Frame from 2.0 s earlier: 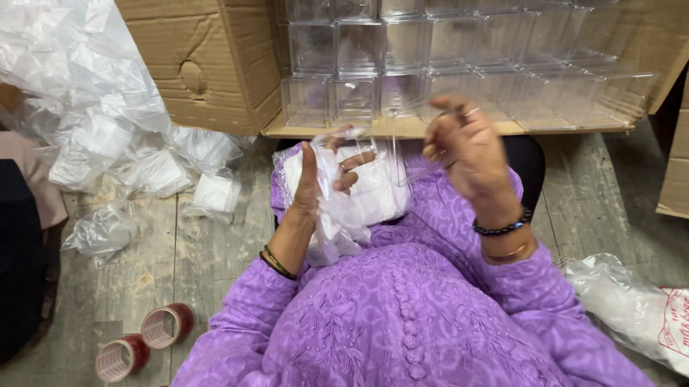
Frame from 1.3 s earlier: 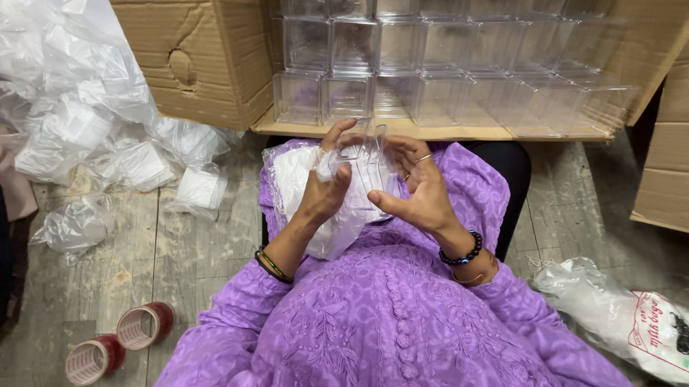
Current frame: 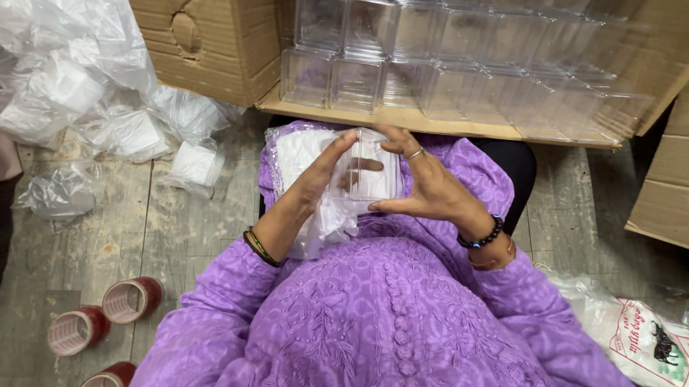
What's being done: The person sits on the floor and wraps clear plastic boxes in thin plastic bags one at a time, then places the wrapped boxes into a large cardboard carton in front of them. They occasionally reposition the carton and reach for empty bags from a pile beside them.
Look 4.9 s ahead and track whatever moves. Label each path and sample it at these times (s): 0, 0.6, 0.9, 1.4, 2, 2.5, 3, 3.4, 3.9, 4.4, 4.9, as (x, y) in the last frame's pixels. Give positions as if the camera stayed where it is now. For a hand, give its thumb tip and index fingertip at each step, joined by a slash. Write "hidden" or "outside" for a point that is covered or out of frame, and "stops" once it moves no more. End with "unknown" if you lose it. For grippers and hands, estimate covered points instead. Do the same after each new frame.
clear plastic box: (375, 167) (367, 158) (366, 156) (366, 172) (367, 163) (353, 166) (362, 87) (353, 89) stops
bunch of thin plastic bags: (328, 223) (328, 219) (328, 218) (320, 222) (329, 225) (320, 218) (292, 197) (321, 170) (327, 180) (324, 192) (320, 199)
left hand: (346, 135)/(370, 133) (372, 189)/(354, 115) (373, 190)/(358, 114) (355, 138)/(370, 133) (372, 200)/(361, 124) (349, 145)/(344, 117) (293, 119)/(304, 116) (313, 115)/(316, 101) (332, 118)/(326, 128) (353, 138)/(346, 123) (349, 138)/(350, 138)
right hand: (376, 212)/(383, 131) (374, 200)/(379, 144) (381, 197)/(389, 141) (377, 206)/(375, 144) (381, 202)/(386, 145) (372, 189)/(368, 143) (371, 120)/(364, 79) (351, 133)/(352, 92) (374, 123)/(383, 106) (377, 128)/(372, 125) (379, 129)/(376, 135)

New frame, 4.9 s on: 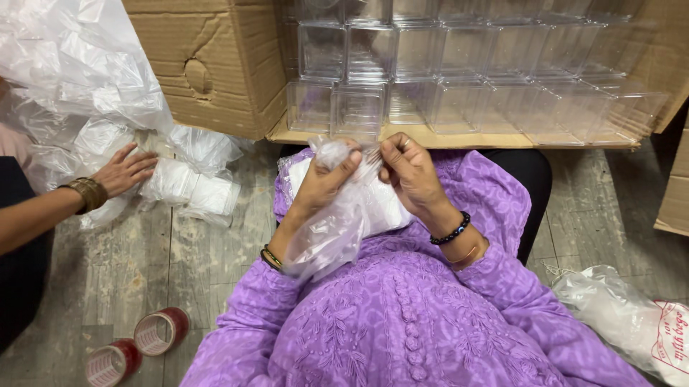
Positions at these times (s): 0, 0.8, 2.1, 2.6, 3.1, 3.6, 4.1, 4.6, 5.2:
clear plastic box: (358, 112) (349, 115) (238, 230) (232, 227) stops
clear plastic box: (309, 106) hidden (317, 104) stops
bunch of thin plastic bags: (334, 220) (319, 161) (229, 284) (318, 188) (336, 211) (347, 196) (365, 201) (361, 214) (312, 161)
left hand: (358, 158)/(358, 157) (315, 103)/(330, 102) (237, 232)/(216, 240) (301, 130)/(310, 110) (347, 148)/(341, 145) (353, 155)/(347, 161) (355, 162)/(355, 168) (337, 187)/(356, 200) (306, 82)/(311, 89)
right hand: (387, 148)/(384, 154) (379, 91)/(379, 111) (299, 123)/(298, 106) (341, 153)/(339, 134) (384, 135)/(374, 135) (373, 157)/(372, 155) (384, 146)/(379, 161) (400, 153)/(396, 166) (354, 100)/(352, 93)

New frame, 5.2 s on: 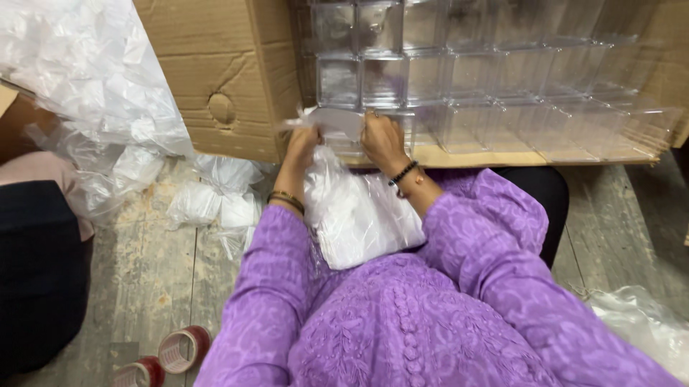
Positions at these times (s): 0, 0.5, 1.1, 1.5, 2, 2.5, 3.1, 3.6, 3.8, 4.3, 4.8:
clear plastic box: (338, 127) (331, 159) (325, 190) (312, 192) (328, 182) (358, 170) (256, 217) (237, 213) stops
bunch of thin plastic bags: (328, 183) (326, 225) (322, 243) (319, 260) (329, 275) (352, 276) (284, 287) (278, 225) (304, 210) (352, 194) (353, 216)
left hand: (323, 109)/(328, 115) (298, 148)/(301, 152) (296, 161)/(302, 168) (302, 170)/(320, 183) (314, 191)/(345, 208) (376, 218)/(382, 229) (247, 213)/(252, 212) (261, 187)/(272, 179) (276, 171)/(292, 150) (346, 162)/(346, 144) (355, 169)/(356, 176)
right hand: (368, 124)/(366, 118) (361, 139)/(362, 145) (347, 154)/(355, 167) (352, 148)/(346, 156) (340, 206)/(333, 185) (377, 164)/(361, 153) (329, 203)/(331, 170) (350, 194)/(349, 172) (328, 203)/(326, 185) (363, 161)/(362, 159) (380, 171)/(375, 172)

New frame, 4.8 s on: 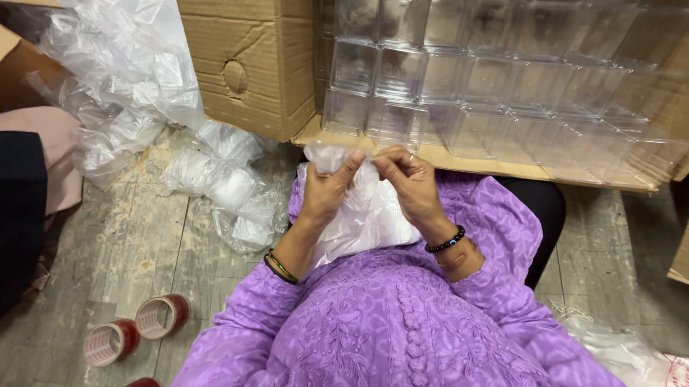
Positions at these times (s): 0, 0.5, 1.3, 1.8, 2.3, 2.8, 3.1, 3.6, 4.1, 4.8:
large cardboard carton: (468, 77) (468, 77) (468, 77) (468, 77) (468, 77) outside outside outside (532, 6) (521, 16)
clear plastic box: (396, 124) (396, 124) (377, 183) (243, 179) (245, 182) hidden hidden hidden hidden hidden
bunch of thin plastic bags: (350, 204) (351, 215) (340, 243) (254, 248) (246, 227) outside outside outside outside outside
left hand: (359, 157)/(358, 165) (337, 171)/(341, 169) (358, 161)/(368, 168) (231, 177)/(238, 193) (226, 154)/(214, 167) outside outside outside outside outside
right hand: (383, 163)/(378, 163) (413, 182)/(410, 174) (406, 132)/(401, 135) (364, 178)/(363, 179) (415, 146)/(415, 142) outside outside outside outside outside

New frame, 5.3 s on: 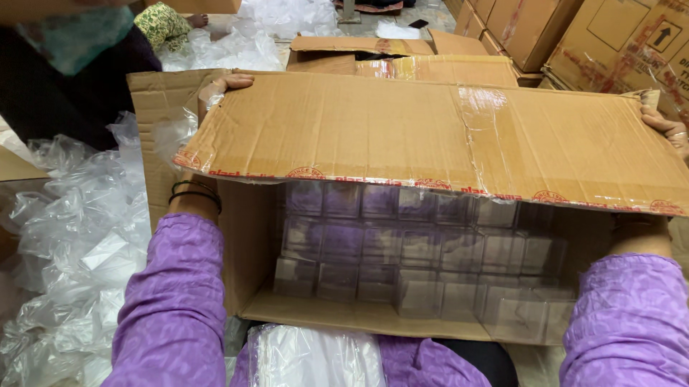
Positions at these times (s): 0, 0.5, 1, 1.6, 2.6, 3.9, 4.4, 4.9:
large cardboard carton: (425, 204) (422, 205) (422, 205) (428, 204) (411, 246) stops
bunch of thin plastic bags: (178, 134) (173, 133) (174, 134) (193, 129) (244, 213) (333, 386) stops
left hand: (250, 85)/(254, 73) (242, 83)/(250, 76) (244, 84)/(252, 80) (257, 66)/(250, 71) (246, 190)/(260, 193) (339, 341)/(335, 345) (338, 343)/(333, 353) (347, 349)/(338, 363)
right hand: (633, 103)/(630, 91) (632, 101)/(629, 90) (641, 103)/(622, 99) (668, 98)/(653, 103) (548, 231)/(555, 226) (356, 351)/(356, 344) (358, 358)/(357, 353) (362, 358)/(357, 354)

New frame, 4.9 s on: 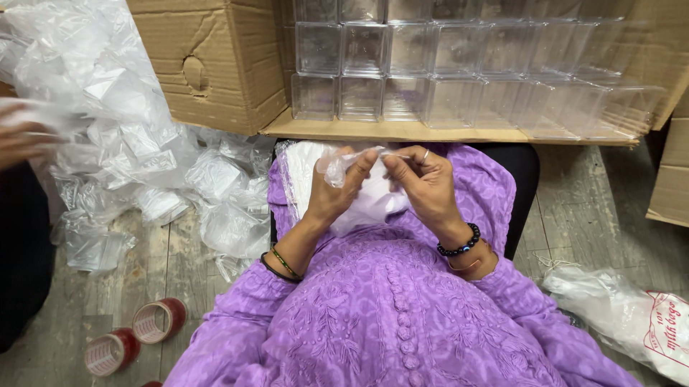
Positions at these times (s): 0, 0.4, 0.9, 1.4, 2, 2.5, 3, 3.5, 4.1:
clear plastic box: (450, 103) (450, 103) (450, 103) (443, 109) (436, 112) (422, 145) (195, 166) (219, 163) (219, 163)
bunch of thin plastic bags: (364, 191) (367, 186) (377, 185) (388, 174) (383, 168) (369, 196) (237, 240) (205, 263) (294, 297)
left hand: (375, 155)/(367, 172) (374, 156)/(370, 163) (379, 160)/(381, 174) (422, 90)/(422, 89) (421, 84)/(424, 93) (393, 146)/(401, 149) (185, 159)/(200, 178) (230, 242)/(209, 258) (265, 238)/(286, 244)
right hand: (391, 161)/(385, 160) (391, 163)/(387, 162) (412, 152)/(406, 164) (468, 103)/(473, 95) (469, 87)/(465, 98) (434, 124)/(432, 116) (290, 173)/(292, 162) (247, 142)/(276, 134) (219, 130)/(258, 138)

